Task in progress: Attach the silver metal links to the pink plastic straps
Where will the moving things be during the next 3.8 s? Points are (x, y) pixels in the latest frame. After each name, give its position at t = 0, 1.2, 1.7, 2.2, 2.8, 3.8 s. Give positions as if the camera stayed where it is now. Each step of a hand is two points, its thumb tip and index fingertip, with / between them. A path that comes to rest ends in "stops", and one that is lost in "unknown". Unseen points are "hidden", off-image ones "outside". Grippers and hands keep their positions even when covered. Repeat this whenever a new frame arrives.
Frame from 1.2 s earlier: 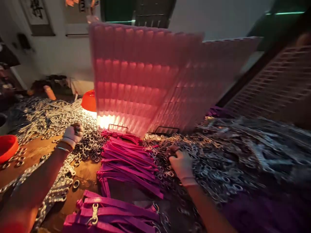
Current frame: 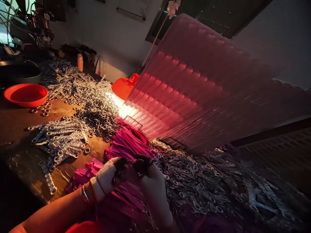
pink plastic strap: hidden (147, 175) (145, 184) (126, 214) outside (127, 199)
silver metal clasp link: (135, 167) (151, 186) (153, 191) outside (141, 191) (148, 216)
right hand: (134, 165)/(133, 157) (158, 193)/(153, 189) (157, 191)/(151, 190) outside (149, 202)/(142, 198) (151, 231)/(150, 229)

